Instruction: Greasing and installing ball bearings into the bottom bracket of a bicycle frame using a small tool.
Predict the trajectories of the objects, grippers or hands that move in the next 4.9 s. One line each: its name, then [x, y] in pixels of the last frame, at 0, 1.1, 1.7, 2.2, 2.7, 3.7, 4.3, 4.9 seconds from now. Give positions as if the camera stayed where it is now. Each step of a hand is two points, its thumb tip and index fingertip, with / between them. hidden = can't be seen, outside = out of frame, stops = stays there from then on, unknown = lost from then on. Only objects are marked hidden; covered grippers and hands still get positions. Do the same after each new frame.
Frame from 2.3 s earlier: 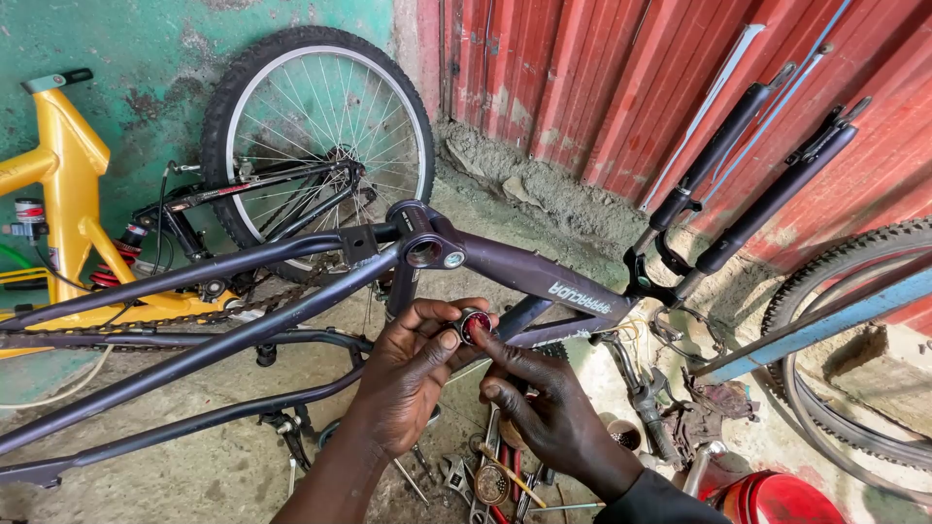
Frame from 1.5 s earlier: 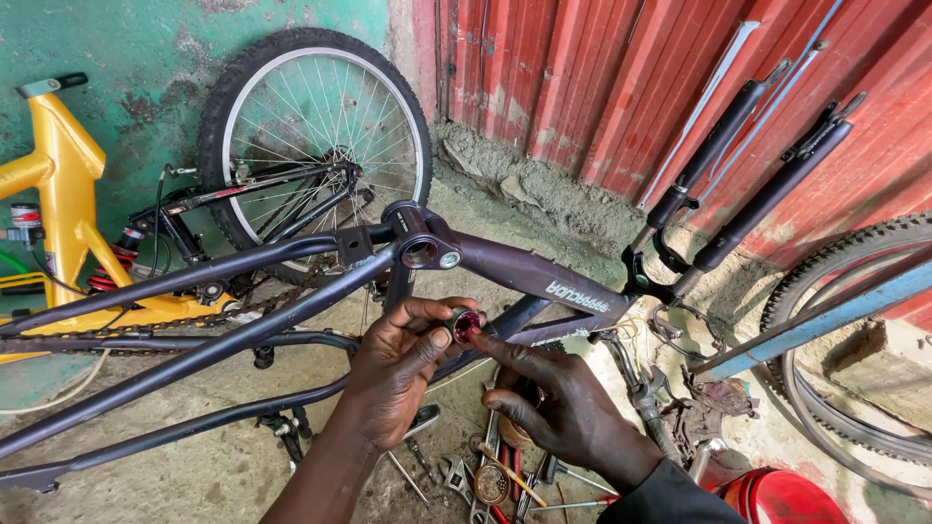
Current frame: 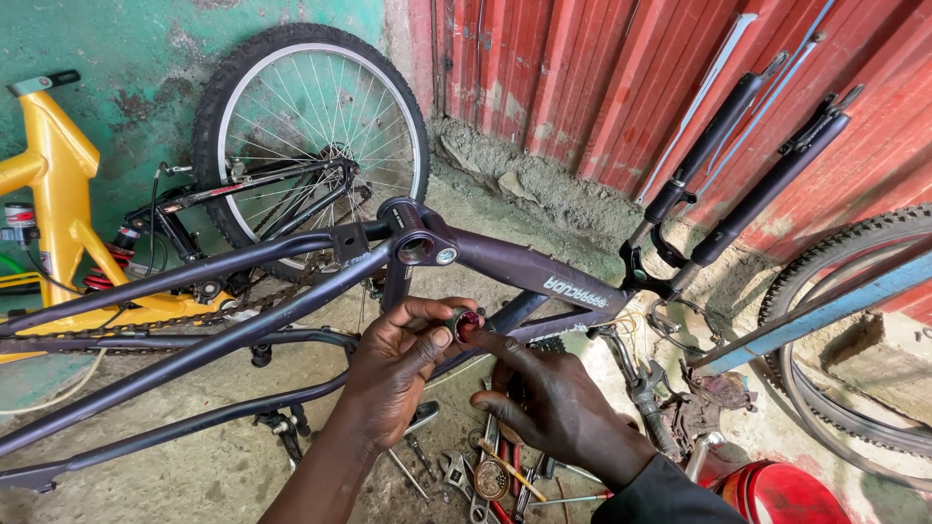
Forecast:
right hand: [473, 407]/[468, 332] [475, 396]/[467, 329] [472, 401]/[459, 342] [480, 403]/[471, 346] [487, 398]/[484, 357] [476, 404]/[470, 356] [481, 401]/[480, 341] [483, 398]/[474, 331]

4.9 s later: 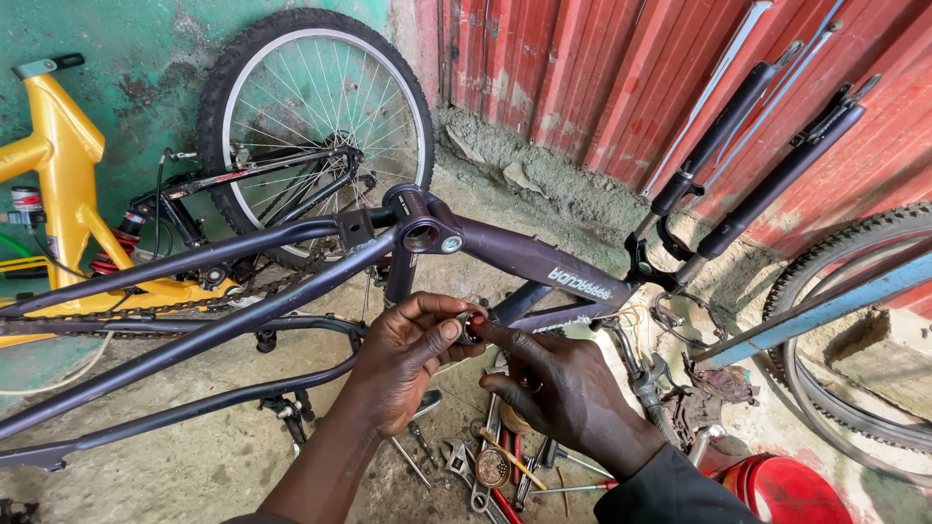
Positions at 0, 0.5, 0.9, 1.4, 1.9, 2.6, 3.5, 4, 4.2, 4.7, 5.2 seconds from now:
metal bearing cup with red grease: [470, 327] [471, 320] [466, 318] [460, 312] [462, 313] [454, 306] [469, 316] [470, 327] [468, 324] [469, 318] [464, 316]
left hand: [456, 332]/[459, 308] [457, 344]/[449, 312] [456, 348]/[445, 311] [447, 330]/[455, 297] [456, 332]/[460, 300] [449, 330]/[447, 291] [454, 335]/[459, 297] [451, 322]/[478, 308] [451, 322]/[472, 304] [454, 336]/[458, 300] [460, 350]/[446, 308]
right hand: [487, 390]/[478, 323] [478, 386]/[473, 333] [498, 369]/[471, 338] [511, 370]/[480, 311] [476, 395]/[469, 319] [477, 397]/[467, 338] [496, 368]/[493, 303] [490, 388]/[481, 324] [490, 388]/[477, 330] [502, 387]/[488, 312] [465, 413]/[470, 318]

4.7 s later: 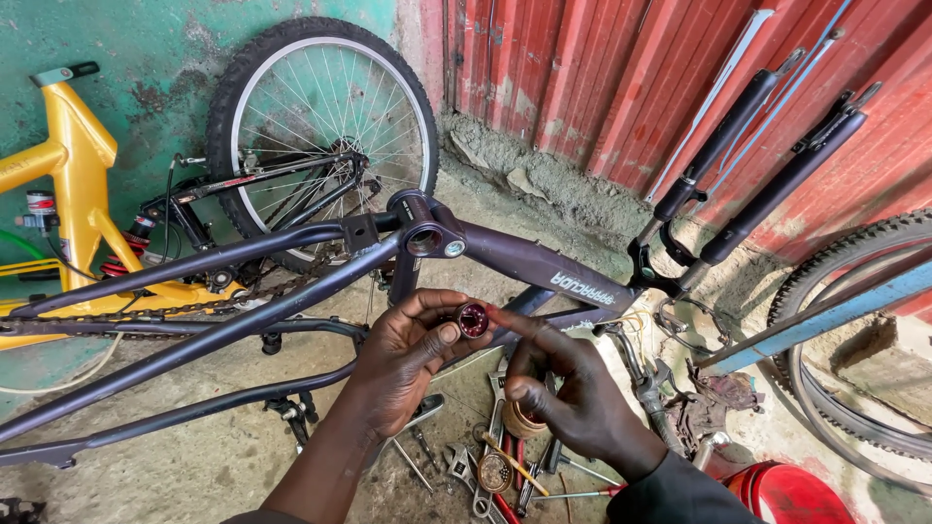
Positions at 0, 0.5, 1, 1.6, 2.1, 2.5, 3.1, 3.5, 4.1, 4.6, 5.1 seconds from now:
metal bearing cup with red grease: [472, 319] [466, 317] [467, 316] [473, 321] [470, 320] [466, 315] [470, 315] [466, 311] [460, 307] [437, 308] [427, 310]
left hand: [456, 336]/[461, 301] [462, 350]/[449, 309] [455, 340]/[450, 304] [463, 350]/[460, 313] [464, 349]/[457, 311] [459, 344]/[448, 305] [461, 348]/[448, 308] [456, 336]/[449, 304] [453, 329]/[441, 305] [435, 336]/[418, 298] [423, 311]/[407, 301]
right hand: [503, 387]/[490, 313] [467, 413]/[472, 319] [490, 397]/[483, 322] [495, 393]/[471, 337] [514, 362]/[488, 330] [538, 334]/[497, 323] [561, 319]/[493, 323] [582, 309]/[505, 309] [579, 327]/[516, 287] [473, 373]/[482, 332] [425, 399]/[426, 379]

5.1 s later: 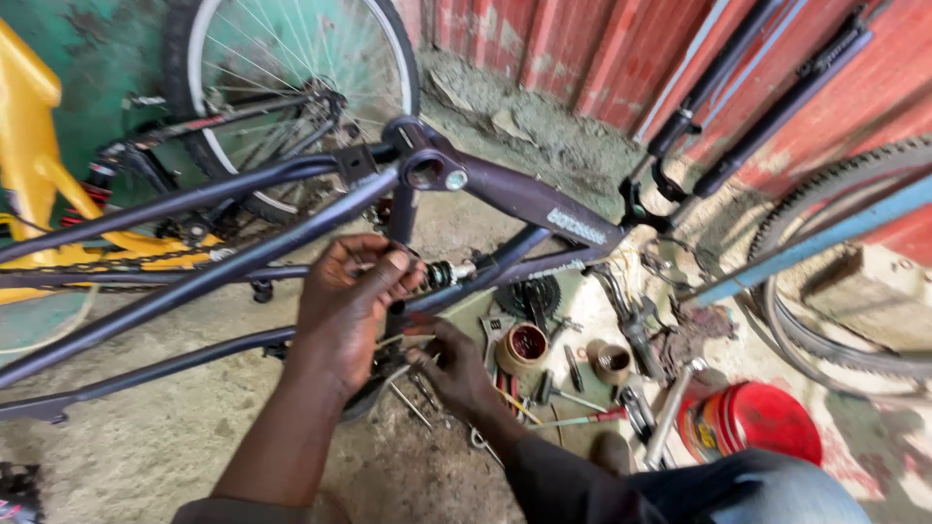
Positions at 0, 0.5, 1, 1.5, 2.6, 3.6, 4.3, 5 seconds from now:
metal bearing cup with red grease: [403, 258] [415, 239] [421, 236] [431, 232] [433, 235] [460, 260] stops
left hand: [398, 258]/[381, 249] [421, 248]/[403, 231] [429, 250]/[410, 230] [442, 249]/[421, 226] [440, 251]/[422, 223] [457, 296]/[458, 244] [461, 293]/[468, 244] [455, 296]/[466, 246]
right hand: [404, 351]/[404, 332] [513, 413]/[521, 402] [482, 422]/[495, 386] [477, 414]/[486, 385] [508, 370]/[499, 368] [504, 281]/[498, 260] [472, 309]/[463, 270] [474, 312]/[458, 274]

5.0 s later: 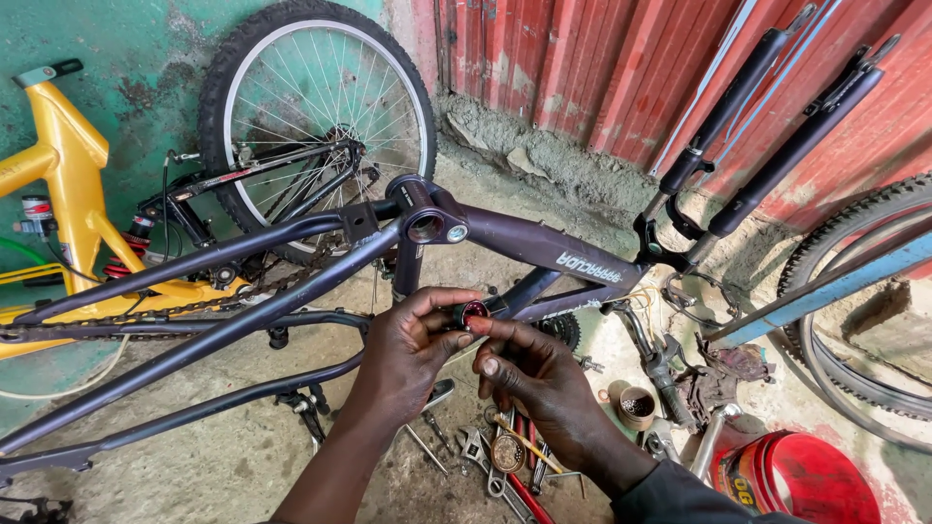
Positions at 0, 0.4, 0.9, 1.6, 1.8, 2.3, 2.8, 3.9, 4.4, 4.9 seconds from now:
metal bearing cup with red grease: [472, 316] [472, 317] [472, 319] [461, 313] [461, 311] [459, 312] [457, 320] [470, 358] [467, 430] [466, 428]
left hand: [466, 349]/[476, 299] [468, 349]/[472, 298] [473, 353]/[471, 302] [469, 344]/[459, 302] [469, 343]/[460, 299] [465, 343]/[463, 298] [458, 347]/[472, 299] [479, 384]/[477, 344] [471, 437]/[475, 420] [471, 432]/[471, 414]
right hand: [484, 368]/[469, 327] [517, 341]/[493, 320] [516, 345]/[486, 319] [542, 332]/[468, 322] [562, 321]/[478, 323] [550, 316]/[475, 325] [544, 312]/[470, 336] [589, 268]/[539, 287] [631, 239]/[601, 253] [661, 209]/[627, 219]

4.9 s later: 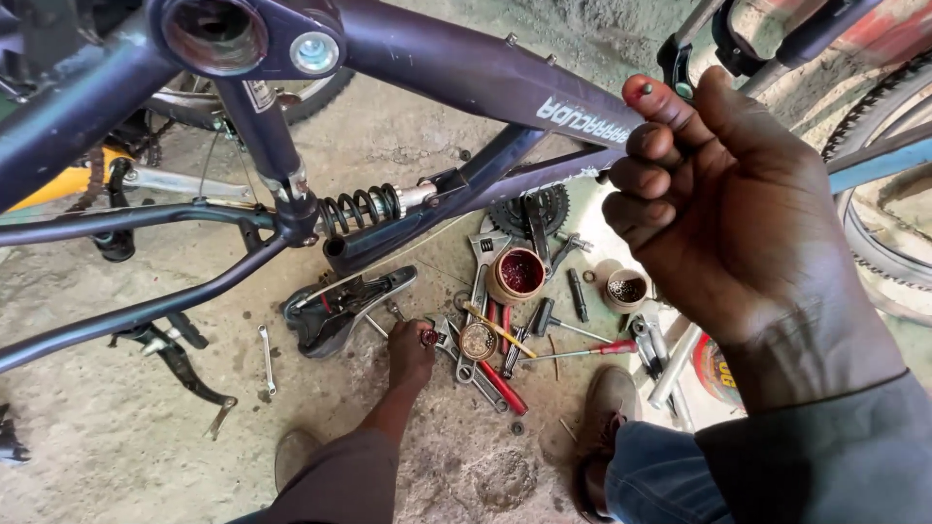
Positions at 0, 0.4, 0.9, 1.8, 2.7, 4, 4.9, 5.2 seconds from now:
purple Barracuda bicycle frame: [315, 52] [315, 52] [315, 52] [315, 52] [290, 68] [270, 28] [276, 21] [277, 15]
left hand: [428, 348]/[429, 330] [424, 343]/[423, 317] [443, 364]/[439, 350] [402, 256]/[420, 242] [32, 135]/outside [51, 147]/outside [85, 147]/outside [86, 141]/outside
right hand: [720, 72]/[648, 93] [708, 74]/[638, 98] [752, 63]/[689, 73] [643, 137]/[584, 147] [413, 255]/[397, 222] [298, 287]/[285, 179] [74, 49]/[136, 11] [60, 59]/[152, 36]

